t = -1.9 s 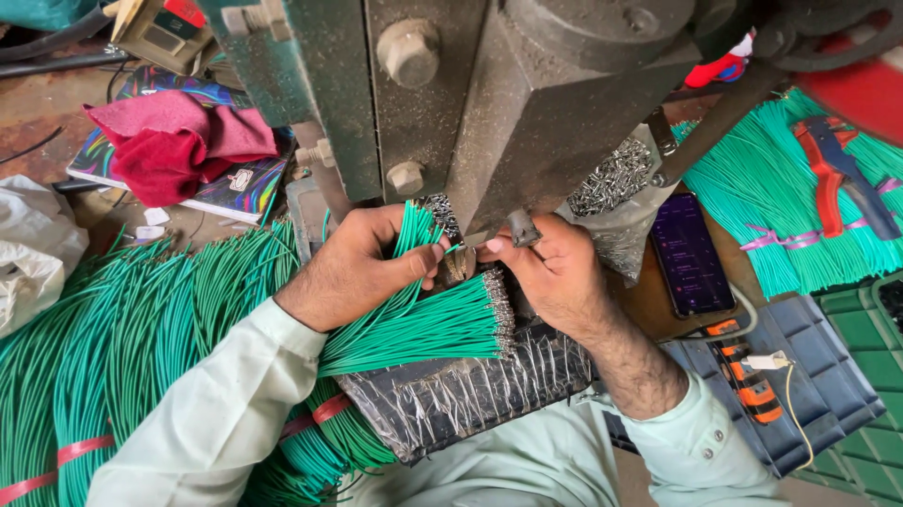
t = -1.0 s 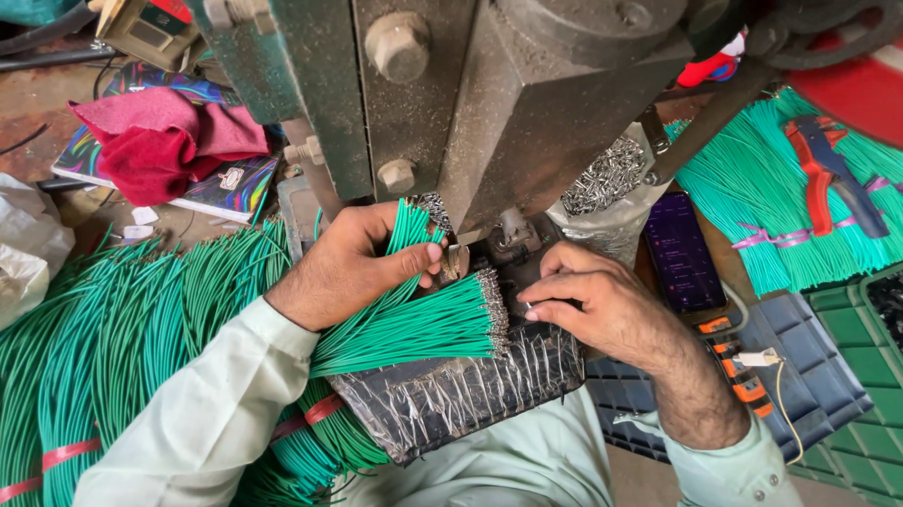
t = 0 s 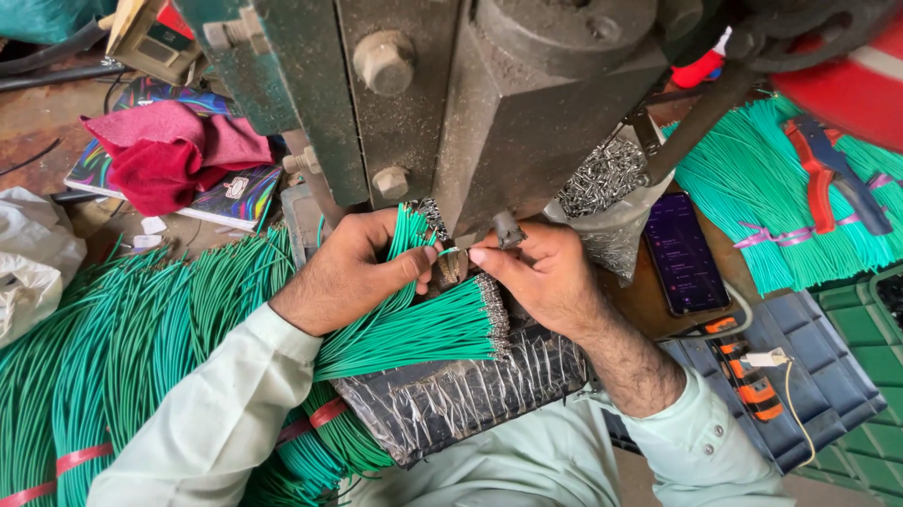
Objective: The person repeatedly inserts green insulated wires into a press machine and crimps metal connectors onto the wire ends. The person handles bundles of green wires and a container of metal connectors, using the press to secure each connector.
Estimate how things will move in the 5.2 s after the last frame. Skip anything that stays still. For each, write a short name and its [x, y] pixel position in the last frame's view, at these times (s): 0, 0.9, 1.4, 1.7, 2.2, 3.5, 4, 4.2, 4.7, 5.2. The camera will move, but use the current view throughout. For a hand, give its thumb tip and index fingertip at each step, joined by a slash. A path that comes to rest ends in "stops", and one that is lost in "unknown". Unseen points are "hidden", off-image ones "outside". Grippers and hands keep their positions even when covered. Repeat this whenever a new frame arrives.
handful of small metal connectors: hidden hidden hidden hidden hidden hidden hidden [616, 169] [532, 283] [525, 313]
left hand: [435, 257]/[433, 268] [433, 261]/[435, 264] [433, 260]/[434, 266] [432, 260]/[436, 263] [442, 285]/[438, 264] [424, 257]/[439, 249] [423, 258]/[438, 249] [425, 258]/[438, 249] [427, 257]/[439, 251] [432, 265]/[432, 266]
right hand: [482, 260]/[478, 253] [561, 302]/[556, 287] [493, 249]/[488, 245] [480, 252]/[490, 256] [551, 288]/[541, 279] [578, 183]/[590, 149] [594, 165]/[595, 150] [605, 155]/[607, 141] [540, 309]/[529, 298] [560, 288]/[548, 283]

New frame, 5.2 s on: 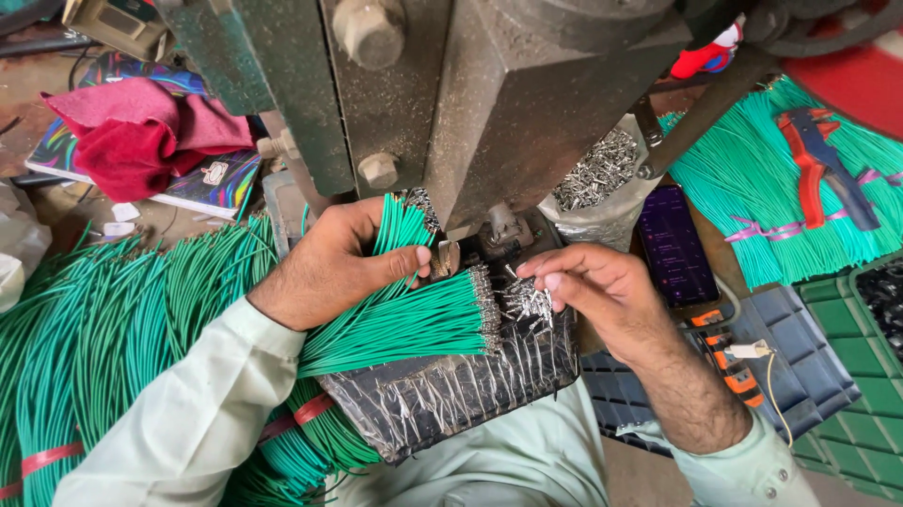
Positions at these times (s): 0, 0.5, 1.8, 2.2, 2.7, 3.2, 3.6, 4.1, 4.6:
right hand: [552, 283]/[540, 277] [509, 237]/[524, 225] [492, 224]/[496, 204] [505, 214]/[508, 195] [467, 241]/[477, 245] [464, 245]/[473, 244] [491, 262]/[485, 252] [521, 249]/[516, 242] [466, 246]/[477, 249]

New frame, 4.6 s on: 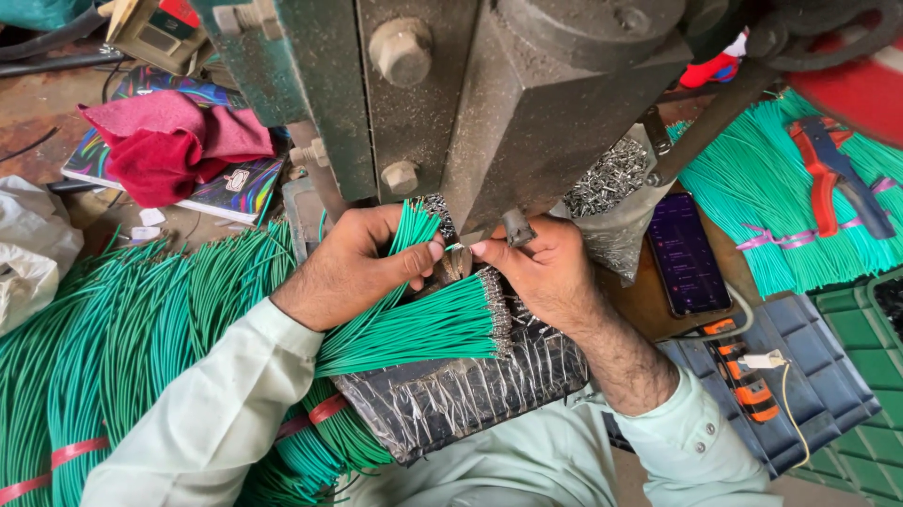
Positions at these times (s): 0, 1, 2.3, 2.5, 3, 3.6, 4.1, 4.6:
right hand: [479, 249]/[490, 251] [533, 264]/[522, 252] [555, 269]/[539, 257] [546, 286]/[542, 275] [539, 244]/[533, 241] [477, 249]/[480, 248] [505, 266]/[496, 257] [548, 254]/[542, 246]

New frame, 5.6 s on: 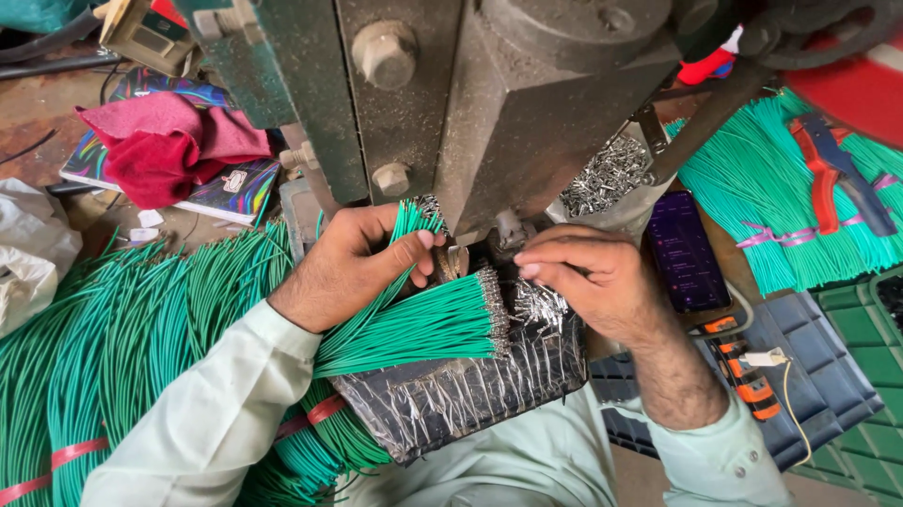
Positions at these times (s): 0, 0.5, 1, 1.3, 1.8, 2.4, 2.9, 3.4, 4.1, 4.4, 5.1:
left hand: [429, 243]/[437, 252] [431, 257]/[432, 264] [427, 260]/[433, 264] [427, 259]/[434, 261] [433, 260]/[435, 259] [427, 259]/[439, 256] [433, 267]/[438, 262] [436, 262]/[436, 265] [436, 257]/[439, 262] [438, 267]/[441, 258] [436, 256]/[437, 265]
right hand: [531, 270]/[524, 257] [545, 259]/[537, 244] [480, 249]/[488, 252] [485, 262]/[481, 255] [544, 257]/[546, 249] [478, 249]/[486, 251] [522, 269]/[517, 257] [535, 248]/[525, 243] [484, 253]/[489, 253] [538, 275]/[533, 262] [494, 246]/[496, 242]

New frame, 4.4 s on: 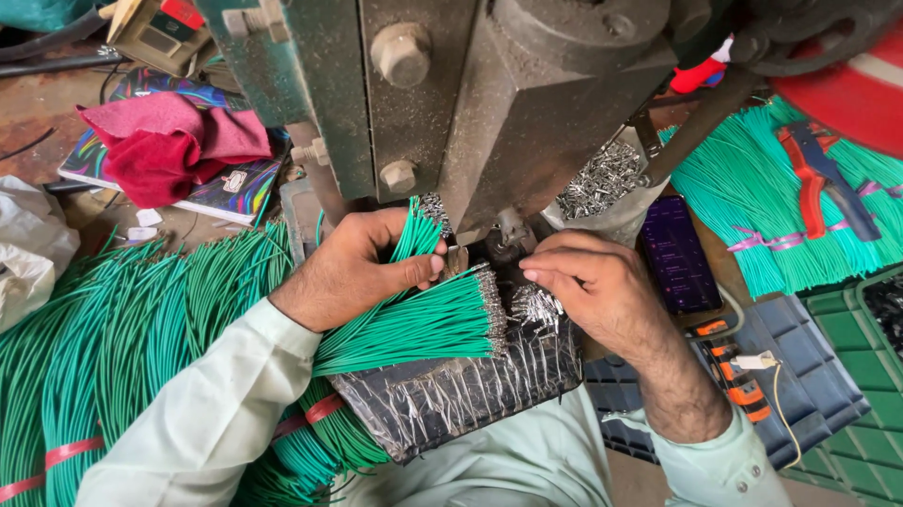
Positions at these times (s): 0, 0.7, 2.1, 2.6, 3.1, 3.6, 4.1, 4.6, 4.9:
right hand: [533, 276]/[528, 263] [490, 247]/[492, 243] [519, 245]/[506, 238] [486, 245]/[483, 248] [531, 286]/[531, 276] [518, 241]/[512, 236] [475, 246]/[482, 252] [493, 267]/[484, 256] [538, 283]/[538, 272]

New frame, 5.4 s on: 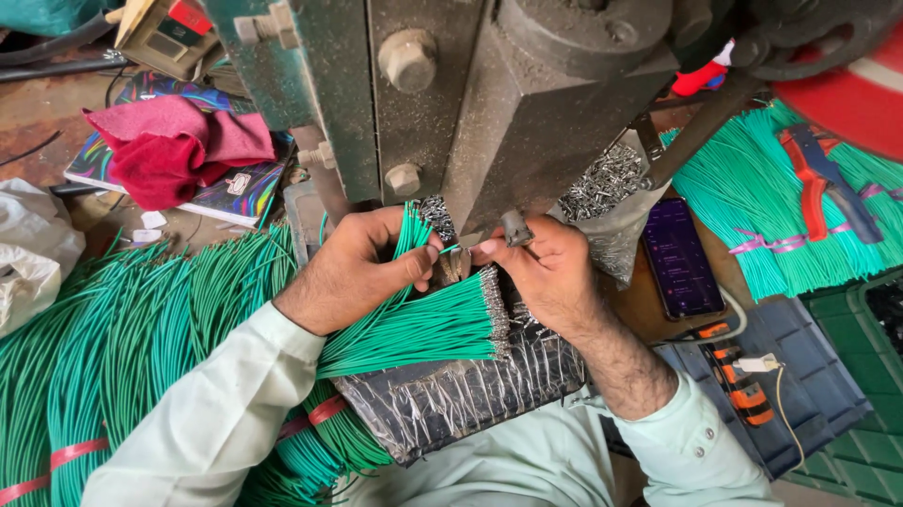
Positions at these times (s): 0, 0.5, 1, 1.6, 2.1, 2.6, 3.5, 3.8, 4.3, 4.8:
right hand: [491, 246]/[487, 243] [491, 260]/[483, 249] [531, 270]/[528, 262] [477, 249]/[486, 254] [521, 276]/[515, 264] [545, 256]/[526, 247] [482, 255]/[477, 250] [528, 302]/[523, 289] [502, 255]/[493, 247] [481, 251]/[487, 255]

